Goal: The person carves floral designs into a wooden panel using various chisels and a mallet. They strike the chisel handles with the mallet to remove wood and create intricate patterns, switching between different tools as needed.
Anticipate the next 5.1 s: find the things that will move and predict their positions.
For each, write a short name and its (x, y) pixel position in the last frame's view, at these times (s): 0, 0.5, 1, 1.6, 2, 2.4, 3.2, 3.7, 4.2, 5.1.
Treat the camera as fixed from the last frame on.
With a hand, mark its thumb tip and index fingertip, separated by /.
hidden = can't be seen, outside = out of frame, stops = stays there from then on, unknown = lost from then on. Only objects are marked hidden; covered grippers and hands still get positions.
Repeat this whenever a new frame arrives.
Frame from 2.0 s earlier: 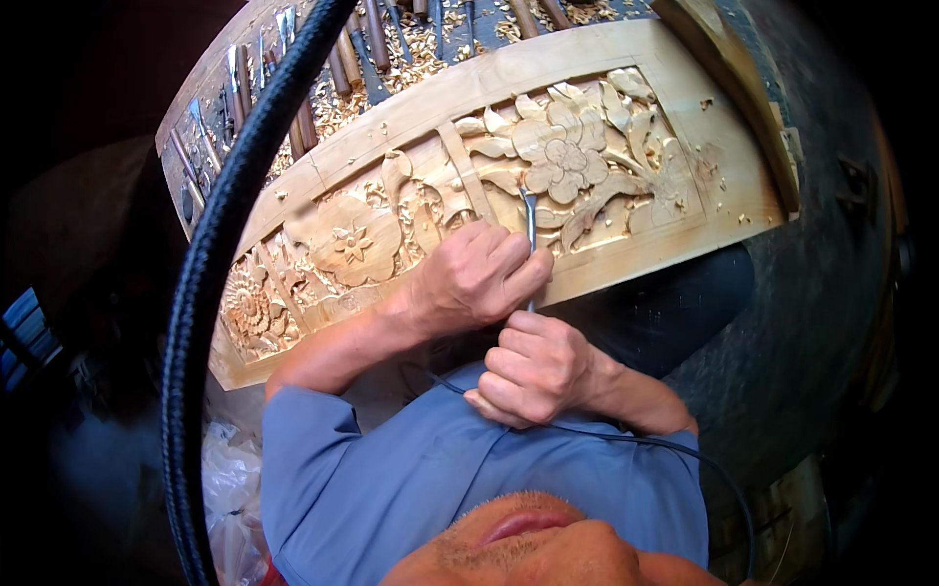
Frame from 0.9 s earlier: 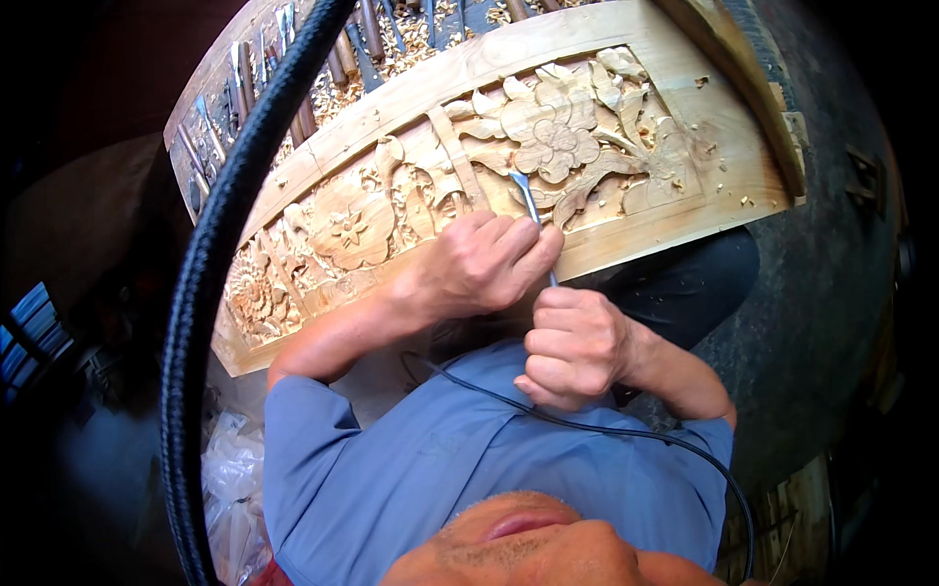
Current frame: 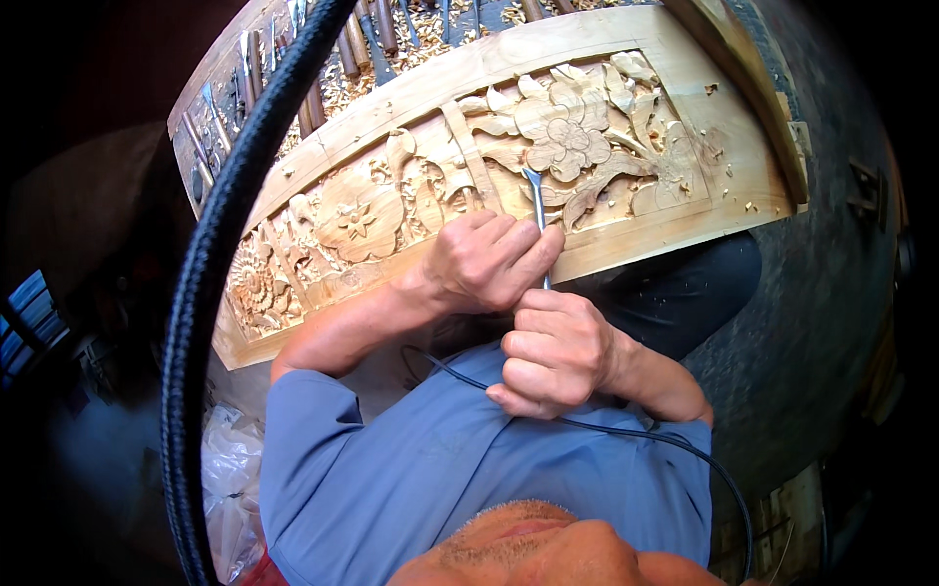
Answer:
fishtail gouge with light wooden handle: (546, 278) (559, 285) (523, 284) (520, 283) (515, 286) (511, 288) (534, 275) (649, 234) outside (614, 223)
left hand: (536, 254)/(547, 234) (546, 269)/(564, 247) (525, 266)/(533, 245) (518, 260)/(525, 246) (519, 266)/(521, 253) (516, 272)/(518, 258) (525, 262)/(532, 243) (566, 288)/(605, 271) (574, 295)/(594, 284) (653, 330)/(660, 244)
right hand: (490, 380)/(544, 369) (494, 386)/(543, 378) (444, 384)/(503, 372) (447, 380)/(495, 374) (433, 371)/(465, 361) (425, 376)/(454, 360) (479, 360)/(506, 352) (647, 277)/(653, 238) (669, 10)/(652, 0) (622, 265)/(625, 240)

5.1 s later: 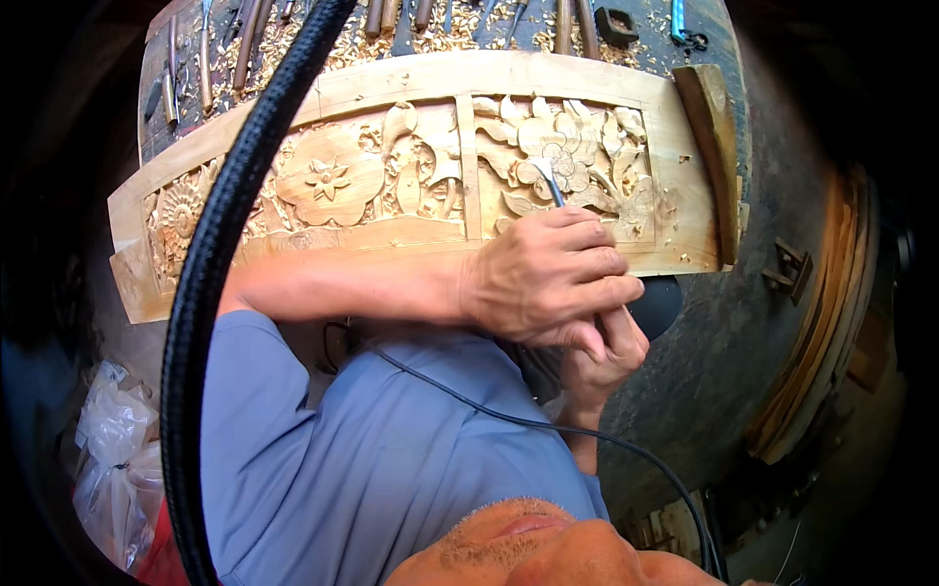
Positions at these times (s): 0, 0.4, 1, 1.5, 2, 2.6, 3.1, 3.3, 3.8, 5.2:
fishtail gouge with light wooden handle: (584, 256) (555, 262) (547, 256) (549, 255) (548, 253) (550, 254) (545, 239) (554, 263) (630, 325) (447, 87)
left hand: (601, 364)/(624, 288) (577, 360)/(564, 291) (585, 345)/(554, 287) (592, 341)/(555, 289) (600, 318)/(552, 278) (599, 332)/(556, 285) (603, 323)/(550, 272) (583, 365)/(572, 296) (591, 394)/(634, 299) (447, 187)/(453, 115)
right hand: (579, 295)/(587, 272) (548, 302)/(565, 283) (552, 310)/(553, 295) (557, 312)/(555, 298) (551, 300)/(553, 302) (555, 309)/(554, 301) (544, 296)/(546, 297) (552, 312)/(561, 304) (639, 345)/(661, 312) (361, 39)/(367, 26)

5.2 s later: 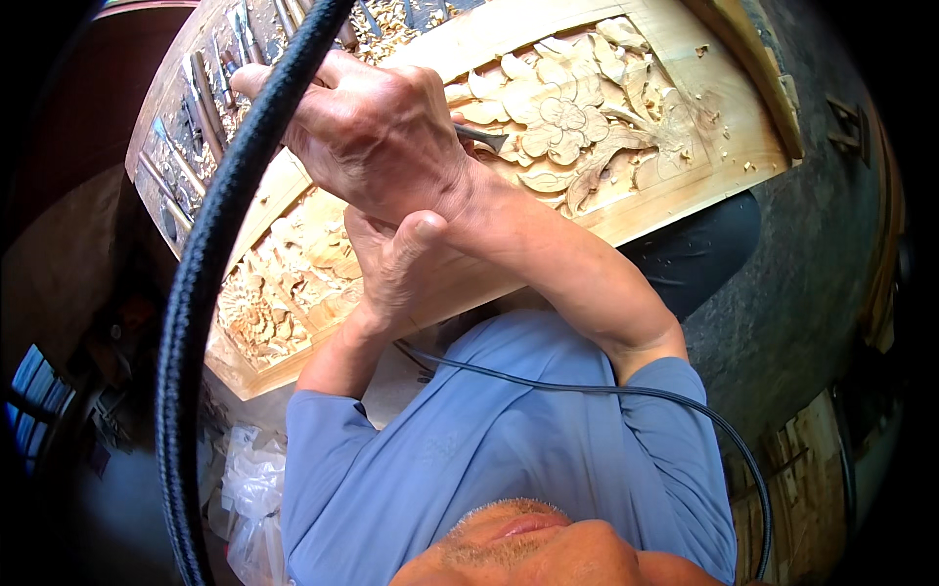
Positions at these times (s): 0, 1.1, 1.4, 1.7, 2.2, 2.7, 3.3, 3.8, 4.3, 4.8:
fishtail gouge with light wooden handle: (389, 113) (401, 113) (398, 121) (392, 131) (401, 131) (392, 132) (402, 173) (408, 171) (433, 244) (424, 223)
left hand: (433, 222)/(423, 126) (477, 216)/(424, 114) (474, 232)/(417, 125) (468, 246)/(408, 128) (475, 230)/(423, 120) (471, 226)/(427, 141) (484, 271)/(445, 154) (489, 279)/(474, 156) (489, 297)/(486, 178) (484, 340)/(472, 191)
right hand: (283, 119)/(276, 108) (311, 147)/(275, 94) (330, 168)/(274, 108) (295, 164)/(247, 126) (339, 198)/(279, 118) (346, 200)/(281, 129) (321, 222)/(266, 196) (326, 222)/(284, 208) (371, 315)/(318, 300) (351, 307)/(307, 278)

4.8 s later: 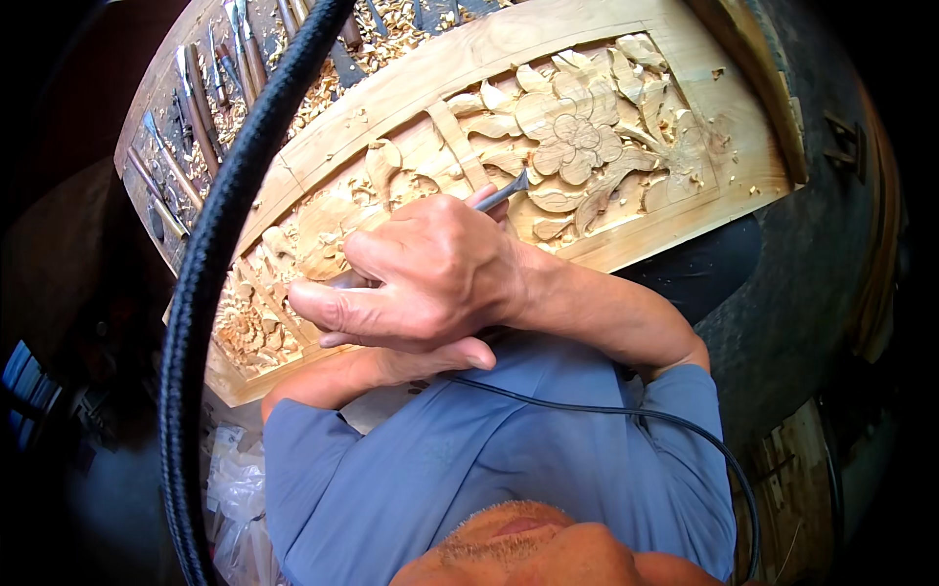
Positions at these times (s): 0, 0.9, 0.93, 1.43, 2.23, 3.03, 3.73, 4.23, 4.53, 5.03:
fishtail gouge with light wooden handle: (428, 237) (429, 233) (430, 232) (455, 252) (463, 258) (520, 299) (465, 255) (521, 301) (548, 326) (579, 337)
left hand: (490, 362)/(475, 204) (483, 345)/(474, 206) (486, 348)/(473, 198) (484, 373)/(482, 230) (480, 347)/(490, 275) (505, 294)/(527, 244) (479, 263)/(477, 186) (481, 289)/(469, 215) (512, 274)/(534, 234) (559, 286)/(540, 265)
right hand: (349, 323)/(304, 292) (343, 315)/(298, 284) (343, 314)/(298, 281) (370, 374)/(410, 315) (381, 352)/(417, 314) (453, 409)/(493, 356) (391, 362)/(423, 304) (426, 370)/(472, 346) (451, 407)/(519, 389) (480, 410)/(549, 386)

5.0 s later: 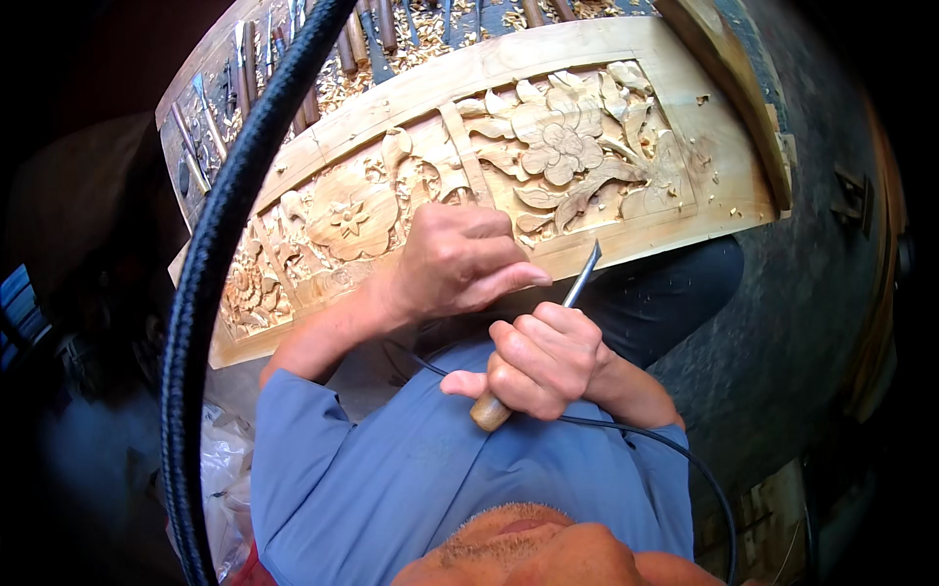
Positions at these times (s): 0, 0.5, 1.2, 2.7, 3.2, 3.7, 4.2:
fishtail gouge with light wooden handle: (552, 325) (530, 331) (545, 324) outside outside stops
wooden mallet: (741, 94) (741, 94) (741, 94) (741, 94) (741, 94) (718, 93) (747, 87)
left hand: (536, 273)/(521, 252) (540, 304)/(561, 286) (538, 277)/(530, 261) (528, 152)/(521, 142) (449, 270)/(434, 246) (314, 305)/(287, 282) (305, 248)/(283, 245)
right hand: (448, 378)/(516, 361) (445, 417)/(504, 376) (521, 386)/(562, 350) outside outside outside (742, 37)/(756, 32)

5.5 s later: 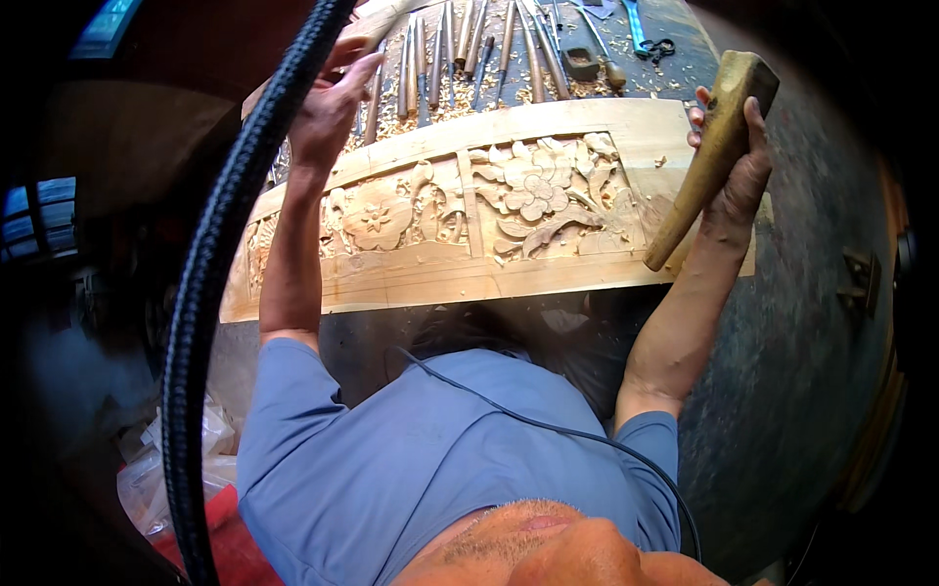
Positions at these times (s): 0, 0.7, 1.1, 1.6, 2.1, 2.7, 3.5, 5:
wooden mallet: (716, 149) (726, 158) (728, 163) (730, 160) (748, 191) (757, 233) (774, 344) (832, 461)
long gouge with brown handle: (379, 32) (520, 32) (545, 89) (578, 191) (599, 296) (597, 280) (580, 292) (574, 277)
left hand: (381, 56)/(375, 42) (516, 21)/(505, 21) (542, 17)/(536, 12) (577, 4)/outside (624, 325)/(649, 298) (621, 314)/(613, 264) (598, 344)/(589, 290) (581, 320)/(574, 272)
right hand: (752, 104)/(718, 85) (761, 115)/(729, 88) (767, 118)/(739, 88) (781, 128)/(739, 85) (803, 168)/(750, 115) (793, 215)/(746, 165) (777, 344)/(786, 259) (743, 322)/(850, 321)

